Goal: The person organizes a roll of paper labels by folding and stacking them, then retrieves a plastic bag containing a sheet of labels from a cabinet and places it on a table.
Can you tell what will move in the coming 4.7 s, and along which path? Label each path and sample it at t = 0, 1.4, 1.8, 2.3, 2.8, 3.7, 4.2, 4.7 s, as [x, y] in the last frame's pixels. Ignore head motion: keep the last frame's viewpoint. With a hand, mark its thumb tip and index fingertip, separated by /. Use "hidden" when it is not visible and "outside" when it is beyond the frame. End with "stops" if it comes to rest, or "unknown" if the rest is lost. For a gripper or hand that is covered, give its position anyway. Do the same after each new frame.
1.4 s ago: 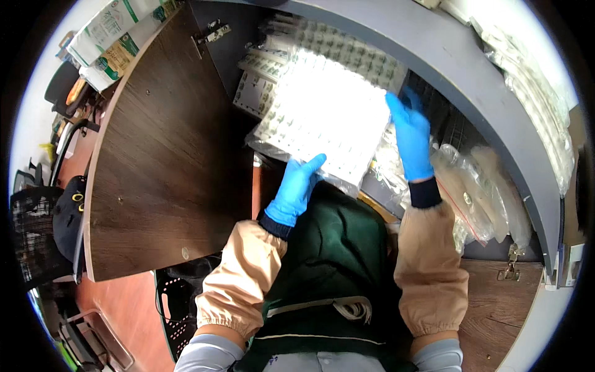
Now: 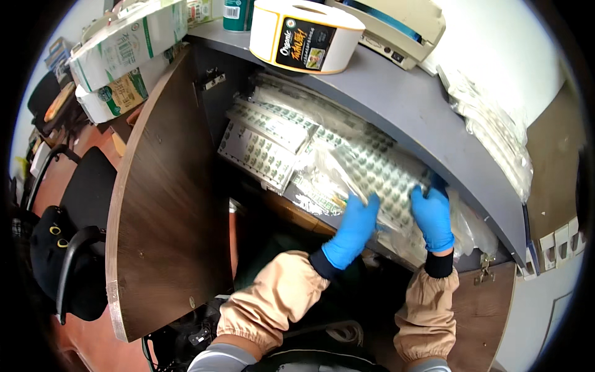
clear bag of label sheets: [381, 191] [387, 180] stops
label sheet pack with white paper slip: hidden [328, 171] [318, 204] [315, 216] [396, 195] [403, 214] [403, 209] [301, 221]
label sheet pack with red writing: hidden hidden hidden hidden [311, 199] [286, 179] [290, 179] [258, 179]
left hand: [380, 195]/[377, 187] [299, 182]/[309, 167] [285, 214]/[290, 200] [280, 219]/[287, 206] [280, 215]/[289, 202] [283, 216]/[286, 199] [287, 216]/[290, 200] [277, 244]/[281, 236]
right hand: [421, 189]/[424, 187] [330, 263]/[335, 245] [378, 246]/[398, 219] [366, 243]/[371, 226] [445, 233]/[445, 219] [445, 232]/[432, 219] [445, 233]/[434, 219] [361, 232]/[359, 227]

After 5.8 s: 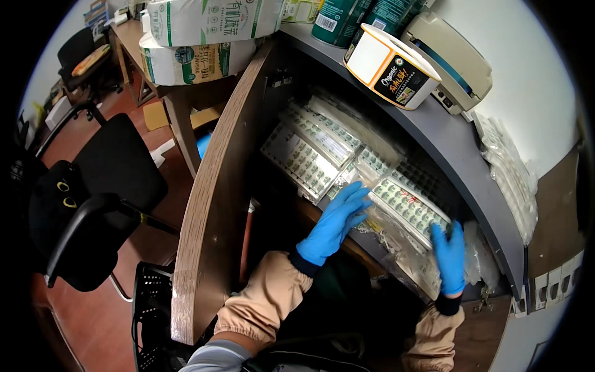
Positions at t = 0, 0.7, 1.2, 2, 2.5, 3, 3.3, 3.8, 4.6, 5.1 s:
clear label bag with black writing: hidden [371, 124] [390, 155] [419, 204] [375, 252] [431, 222] [425, 209] stops
bag of label sheets with green sticker: hidden hidden hidden hidden hidden hidden hidden [358, 140] [324, 153] [320, 158]
left hand: [360, 200]/[362, 185] [347, 223]/[354, 209] [343, 204]/[354, 192] [392, 164]/[360, 150] [319, 212]/[331, 195] [362, 176]/[350, 156] [396, 230]/[403, 193] [352, 124]/[351, 109] [284, 158]/[286, 148] [302, 175]/[306, 165]
right hand: [439, 225]/[450, 213] [405, 154]/[408, 139] [428, 194]/[426, 179] [459, 258]/[463, 233] [429, 296]/[415, 280] [434, 250]/[446, 236] [437, 255]/[431, 241] [412, 208]/[429, 188] [407, 206]/[425, 188] [398, 239]/[427, 198]

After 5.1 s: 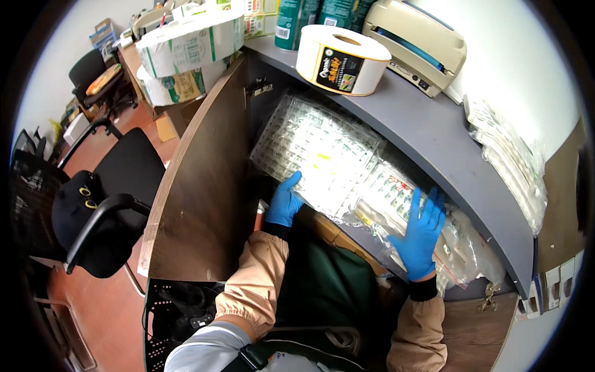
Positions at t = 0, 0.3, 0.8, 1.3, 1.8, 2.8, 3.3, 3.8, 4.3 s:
clear label bag with black writing: [389, 197] [389, 197] [412, 198] [404, 185] [404, 194] hidden hidden hidden hidden
bag of label sheets with green sticker: [316, 156] [315, 155] [306, 247] [309, 260] [318, 273] [297, 265] [316, 275] [341, 263] [325, 262]
left hand: [298, 173]/[304, 164] [293, 182]/[298, 171] [270, 256]/[281, 244] [268, 271]/[283, 262] [277, 280]/[292, 272] [265, 272]/[275, 265] [285, 280]/[293, 270] [308, 272]/[315, 261] [310, 290]/[306, 271]
right hand: [394, 234]/[419, 189] [413, 219]/[421, 180] [417, 237]/[435, 224] [417, 201]/[418, 193] [457, 199]/[437, 197] [381, 138]/[346, 141] [336, 153]/[329, 168] [404, 215]/[399, 209] [394, 241]/[387, 229]

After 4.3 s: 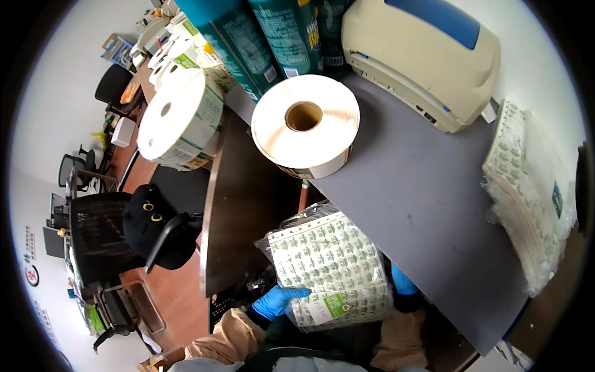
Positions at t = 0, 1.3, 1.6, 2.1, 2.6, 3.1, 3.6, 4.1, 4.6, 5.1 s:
bag of label sheets with green sticker: [327, 270] outside [443, 367] [396, 343] [266, 268] [543, 265] [462, 272] [460, 259] stops
dark wood cabinet door: [446, 344] [446, 344] [446, 344] [395, 336] hidden hidden hidden hidden hidden hidden
left hand: [308, 293]/[313, 274] outside/[425, 338] [377, 366]/[401, 319] [237, 344]/[280, 268] [157, 273]/[218, 233] [413, 309]/[427, 233] [379, 254]/[381, 251] [362, 262]/[364, 254] [222, 336]/[225, 332] [219, 347]/[223, 345]
right hand: [393, 258]/[393, 242] outside outside [356, 338]/[350, 332] [399, 297]/[374, 274] [505, 351]/[522, 298] [476, 309]/[473, 295] [489, 298]/[511, 290] [459, 299]/[466, 279] [434, 243]/[434, 224]

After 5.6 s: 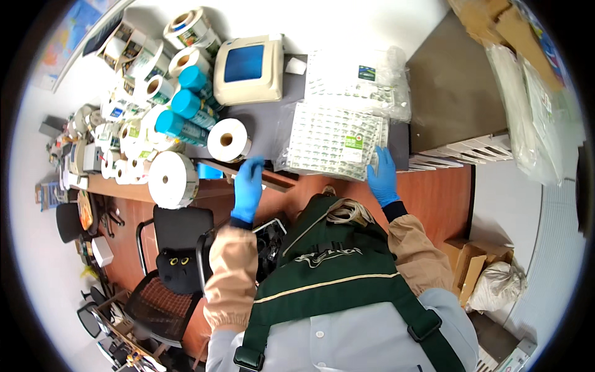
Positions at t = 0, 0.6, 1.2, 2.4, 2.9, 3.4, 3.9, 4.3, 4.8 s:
dark wood cabinet door: [251, 177] [228, 174] stops
left hand: [259, 170]/[261, 163] [297, 150]/[292, 148] [291, 161]/[284, 155] [294, 159]/[290, 147] [294, 158]/[284, 139] [298, 159]/[280, 132] [290, 163]/[282, 144] [298, 160]/[289, 139] [297, 168]/[292, 148]
right hand: [370, 166]/[377, 147] [368, 166]/[370, 166] [379, 163]/[379, 167] [372, 150]/[373, 136] [372, 157]/[369, 151] [371, 158]/[368, 150] [368, 158]/[367, 137] stops

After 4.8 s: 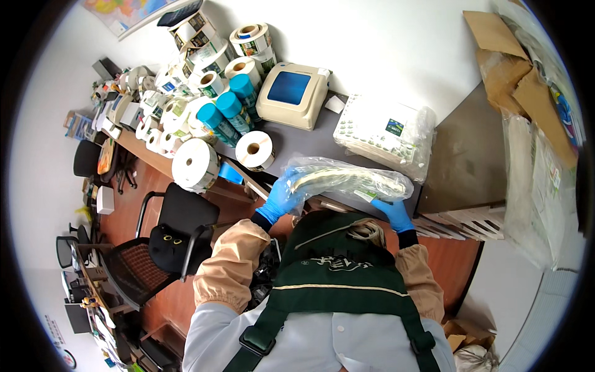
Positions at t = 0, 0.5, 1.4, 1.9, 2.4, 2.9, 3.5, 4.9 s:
bag of label sheets with green sticker: [348, 181] [343, 185] [342, 177] [334, 188] [334, 184] stops
left hand: [306, 193]/[307, 175] [295, 190]/[295, 176] [306, 178]/[304, 167] [302, 190]/[307, 188] [286, 165]/[303, 174] [299, 181]/[300, 178] [298, 181]/[298, 176] [288, 211]/[294, 210]
right hand: [375, 203]/[379, 186] [375, 197]/[379, 186] [372, 195]/[375, 182] [367, 195]/[364, 193] [371, 188]/[366, 187] [377, 185]/[371, 185] [382, 184]/[375, 191] [357, 193]/[359, 188]

